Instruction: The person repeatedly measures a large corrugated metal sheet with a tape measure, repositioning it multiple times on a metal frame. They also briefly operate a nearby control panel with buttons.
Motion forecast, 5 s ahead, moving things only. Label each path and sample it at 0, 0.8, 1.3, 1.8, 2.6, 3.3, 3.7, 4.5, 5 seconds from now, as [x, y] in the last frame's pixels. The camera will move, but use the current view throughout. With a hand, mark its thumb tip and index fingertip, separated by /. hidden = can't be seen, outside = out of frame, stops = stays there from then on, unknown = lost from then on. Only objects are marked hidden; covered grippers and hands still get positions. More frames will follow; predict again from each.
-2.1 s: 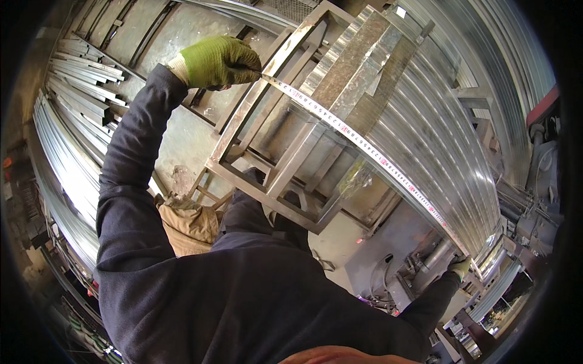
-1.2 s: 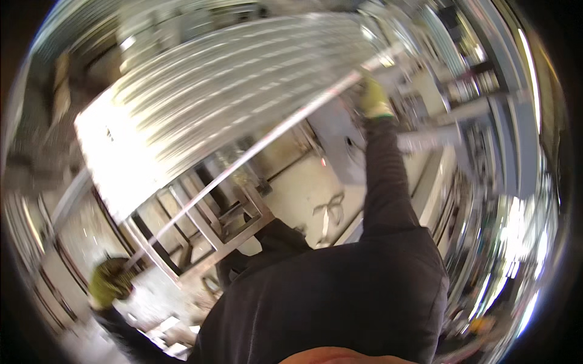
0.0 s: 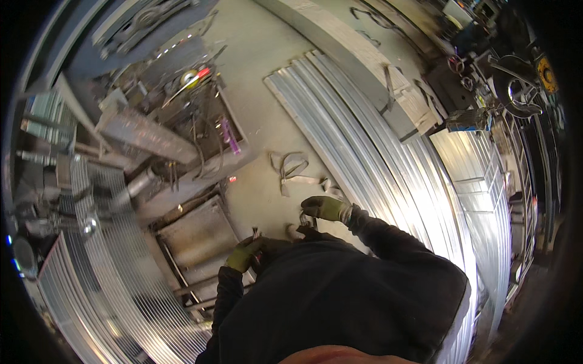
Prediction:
black and red tape measure: [256, 258] [257, 77] [286, 19] outside outside [172, 5] [156, 17] [150, 25] [150, 24]
left hand: [259, 248]/[265, 244] [261, 70]/[265, 72] [285, 12]/[286, 18] [233, 6]/[230, 13] [182, 42]/[178, 52] [173, 52]/[174, 61] [173, 48]/[173, 58] stops
right hand: [309, 216]/[301, 211] [345, 76]/[345, 80] [296, 5]/[292, 10] outside outside/[189, 2] [168, 5]/[170, 9] [150, 19]/[153, 22] [145, 29]/[148, 31] [145, 27]/[148, 29]

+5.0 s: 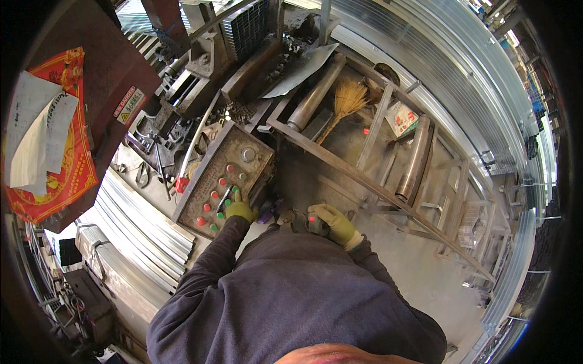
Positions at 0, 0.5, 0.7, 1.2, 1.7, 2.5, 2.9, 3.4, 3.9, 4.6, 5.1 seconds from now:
black and red tape measure: [315, 224] [305, 211] [282, 213] [264, 246] [219, 291] [151, 303] [105, 257] [75, 198] [64, 161] [73, 93] [88, 57]
left hand: [255, 210]/[244, 194] [273, 206]/[273, 203] [267, 200]/[276, 199] [256, 244]/[255, 232] [207, 289]/[207, 280] [143, 301]/[145, 297] [98, 255]/[103, 255] [71, 189]/[71, 183] [60, 143]/[64, 144] [82, 93]/[86, 93] [92, 54]/[93, 56]
right hand: [319, 210]/[311, 210] [305, 199]/[302, 196] [279, 198]/[278, 192] [261, 254]/[252, 234] [215, 298]/[202, 282] [142, 306]/[147, 304] [101, 257]/[105, 252] [74, 198]/[79, 197] [64, 158]/[67, 160] [94, 49]/[95, 50] [104, 41]/[108, 38]

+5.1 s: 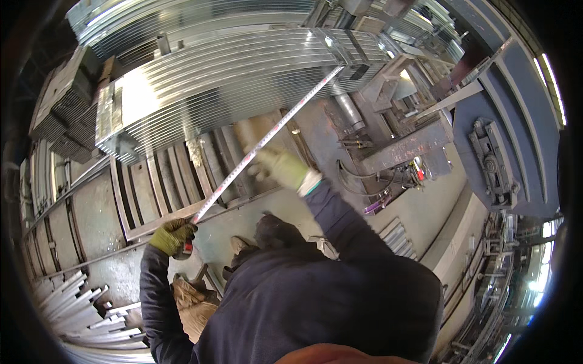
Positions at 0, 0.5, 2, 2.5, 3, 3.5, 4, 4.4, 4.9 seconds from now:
black and red tape measure: [183, 248] [95, 198] [86, 138] [83, 151] [84, 152] [84, 176] [99, 189] [102, 183] [101, 182]
left hand: [194, 228]/[195, 231] [108, 203]/[108, 202] [84, 175]/[81, 178] [87, 177]/[85, 182] [88, 174]/[86, 180] [89, 176]/[87, 182] [95, 160]/[95, 164] [93, 151]/[92, 157] [91, 151]/[92, 155]
right hand: [262, 158]/[252, 148] [325, 67]/[320, 67] [338, 67]/[336, 71] [335, 67]/[333, 76] [336, 69]/[335, 74] [356, 90]/[358, 87] [335, 66]/[332, 70] stops

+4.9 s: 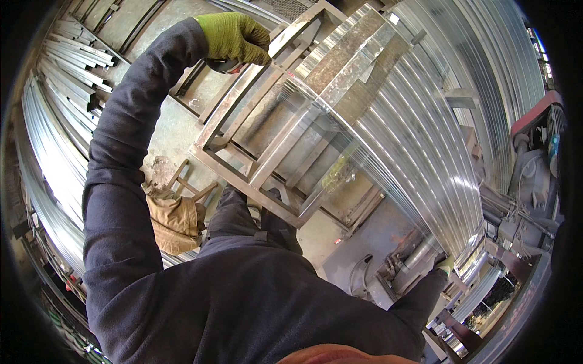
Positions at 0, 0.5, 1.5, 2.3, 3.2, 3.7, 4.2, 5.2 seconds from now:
black and red tape measure: [225, 64] [222, 63] [231, 57] [214, 61] [245, 69] [245, 68] [222, 58] [230, 63]
left hand: [267, 60]/[260, 59] [268, 63]/[258, 60] [226, 44]/[223, 40] [252, 56]/[245, 56] [277, 68]/[271, 62] [277, 66]/[269, 60] [253, 55]/[251, 50] [236, 51]/[234, 51]
right hand: [452, 250]/[449, 251] [451, 252]/[447, 252] [450, 251]/[446, 254] [450, 251]/[449, 260] [455, 257]/[449, 265] [451, 256]/[445, 261] [445, 245]/[441, 249] [447, 247]/[443, 249]

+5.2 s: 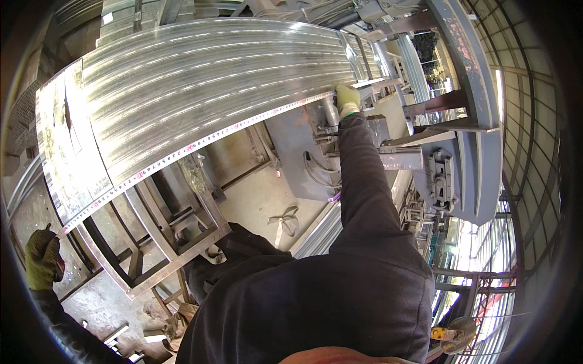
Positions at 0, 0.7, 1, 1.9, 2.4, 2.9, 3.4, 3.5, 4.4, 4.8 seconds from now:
black and red tape measure: [56, 268] [57, 267] [57, 266] [61, 254] [71, 230] [74, 225] [76, 223] [76, 223] [64, 269] [66, 296]
left hand: [52, 239]/[52, 241] [52, 239]/[51, 241] [52, 239]/[51, 241] [56, 233]/[56, 235] [61, 227]/[60, 230] [61, 227]/[59, 230] [61, 226]/[60, 237] [62, 226]/[61, 238] [63, 247]/[62, 247] [49, 247]/[47, 249]
right hand: [338, 84]/[337, 88] [342, 82]/[343, 85] [342, 82]/[346, 85] [340, 81]/[341, 83] [340, 75]/[340, 81] [340, 75]/[339, 80] [340, 75]/[339, 80] [340, 75]/[340, 81] [331, 83]/[339, 81] [341, 63]/[345, 60]

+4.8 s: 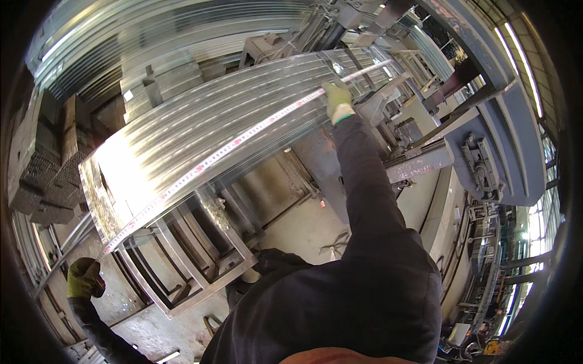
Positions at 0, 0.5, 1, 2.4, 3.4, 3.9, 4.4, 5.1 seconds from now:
black and red tape measure: [97, 286] [80, 267] [70, 209] [73, 195] [76, 190] [77, 189] [78, 187] [107, 259]
left hand: [96, 266]/[94, 267] [71, 248]/[73, 252] [69, 203]/[68, 209] [80, 175]/[79, 178] [81, 169]/[79, 175] [82, 167]/[80, 175] [82, 171]/[80, 174] [119, 244]/[124, 229]
right hand: [322, 83]/[331, 78] [303, 60]/[307, 57] [297, 56]/[299, 55] [292, 68]/[301, 62] [291, 68]/[297, 63] [293, 68]/[298, 63] [286, 72]/[292, 63] [314, 81]/[303, 77]

